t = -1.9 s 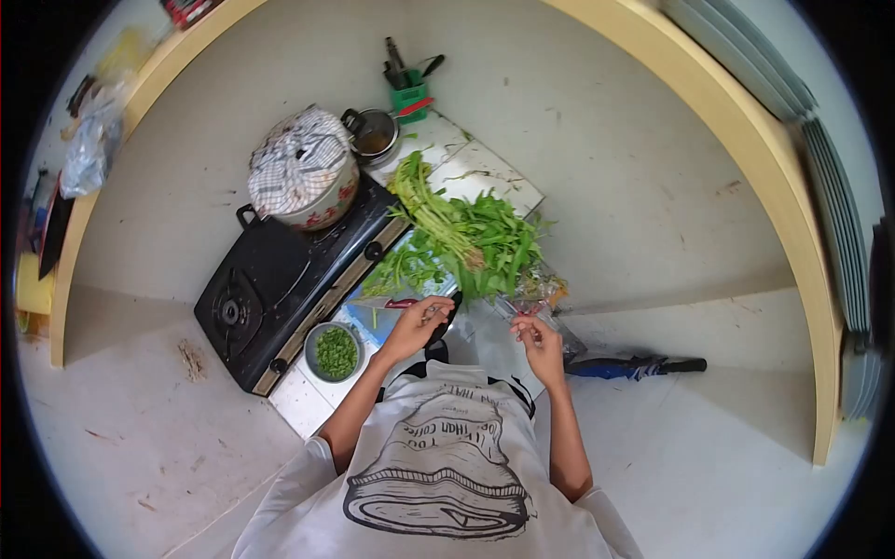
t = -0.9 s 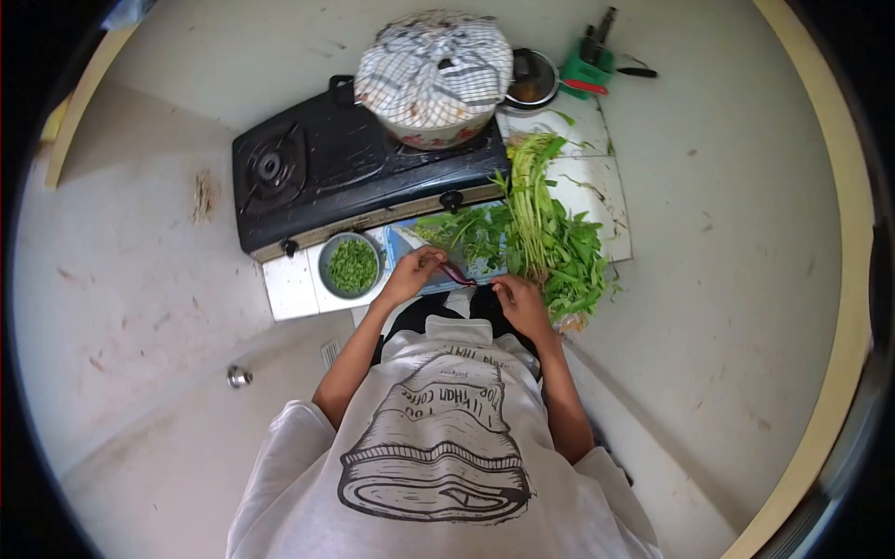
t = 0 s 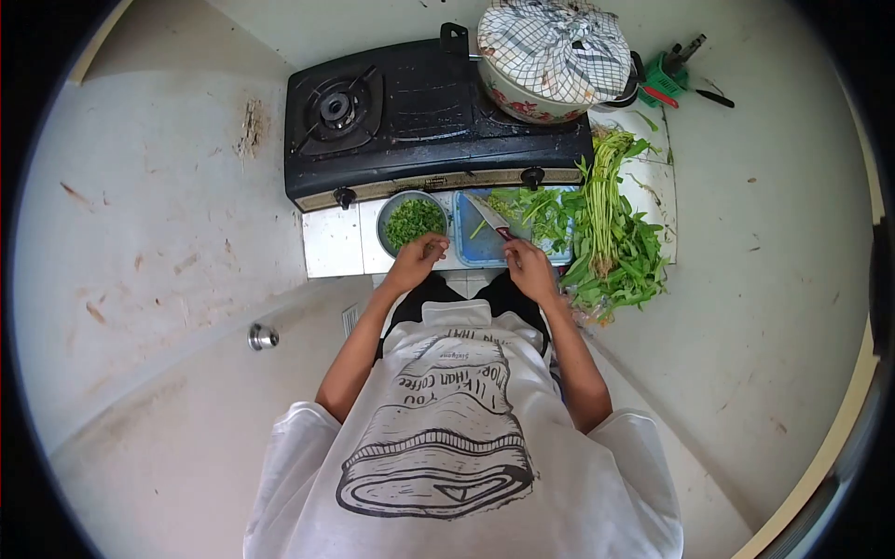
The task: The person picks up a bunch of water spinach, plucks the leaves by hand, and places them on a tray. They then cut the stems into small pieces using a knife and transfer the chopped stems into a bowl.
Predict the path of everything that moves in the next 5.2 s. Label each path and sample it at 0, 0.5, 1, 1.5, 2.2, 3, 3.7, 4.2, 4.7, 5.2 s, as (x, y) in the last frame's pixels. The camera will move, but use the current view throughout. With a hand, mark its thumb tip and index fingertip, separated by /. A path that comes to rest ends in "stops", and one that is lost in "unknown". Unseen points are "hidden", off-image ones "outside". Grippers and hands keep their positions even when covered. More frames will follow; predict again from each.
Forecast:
kitchen knife with dark red handle: (498, 226) (496, 225) (570, 255) (584, 278) (578, 247) (584, 249) (591, 262) (591, 259) (585, 256) (582, 235)
single water spinach stem: hidden hidden hidden hidden hidden hidden hidden hidden (537, 231) (555, 225)
left hand: (443, 246)/(446, 243) (447, 238)/(452, 235) (492, 235)/(498, 231) (525, 221)/(539, 215) (533, 213)/(551, 209) (554, 212)/(571, 206) (547, 221)/(553, 208) (541, 246)/(551, 233) (531, 235)/(533, 227) (540, 231)/(544, 227)
right hand: (508, 255)/(509, 248) (508, 249)/(512, 233) (564, 273)/(577, 261) (575, 299)/(587, 291) (572, 263)/(573, 258) (579, 263)/(576, 259) (587, 278)/(585, 272) (586, 275)/(585, 268) (579, 271)/(578, 264) (576, 251)/(574, 246)

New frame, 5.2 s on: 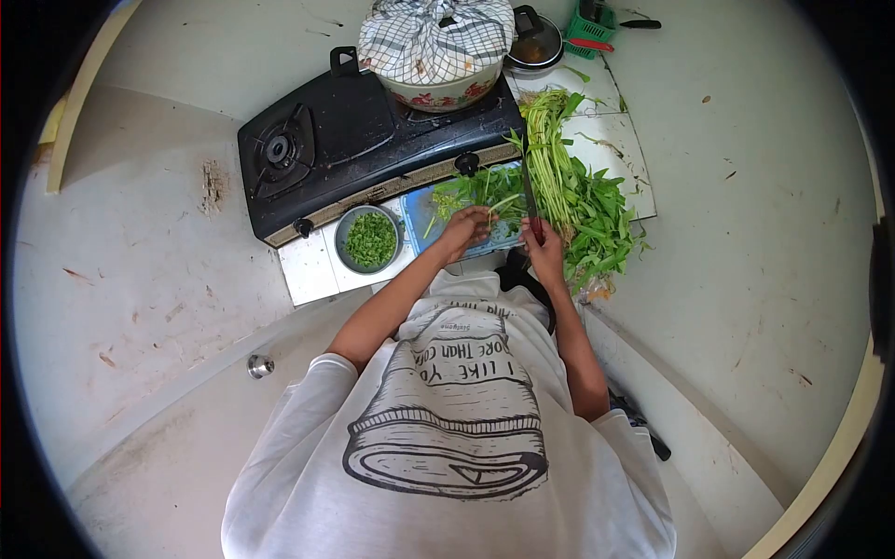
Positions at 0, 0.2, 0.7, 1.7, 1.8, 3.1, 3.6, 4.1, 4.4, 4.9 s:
kitchen knife with dark red handle: (531, 208) (534, 205) (545, 195) (476, 194) (473, 194) (467, 202) (483, 223) (477, 229) (464, 242) (456, 241)
single water spinach stem: (499, 205) (497, 203) (507, 209) (439, 223) (440, 226) (424, 227) (428, 217) (428, 233) stops
left hand: (484, 215)/(490, 210) (482, 211)/(488, 207) (486, 218)/(492, 213) (424, 235)/(429, 231) (424, 239)/(429, 236) (420, 238)/(424, 223) (422, 231)/(421, 214) (421, 241)/(418, 229) (420, 243)/(421, 229) (420, 249)/(420, 230)
right hand: (524, 226)/(522, 222) (526, 223)/(524, 219) (523, 214)/(529, 207) (470, 218)/(469, 210) (465, 220)/(467, 212) (463, 221)/(465, 218) (491, 244)/(493, 241) (486, 247)/(490, 242) (478, 257)/(483, 251) (466, 258)/(474, 251)

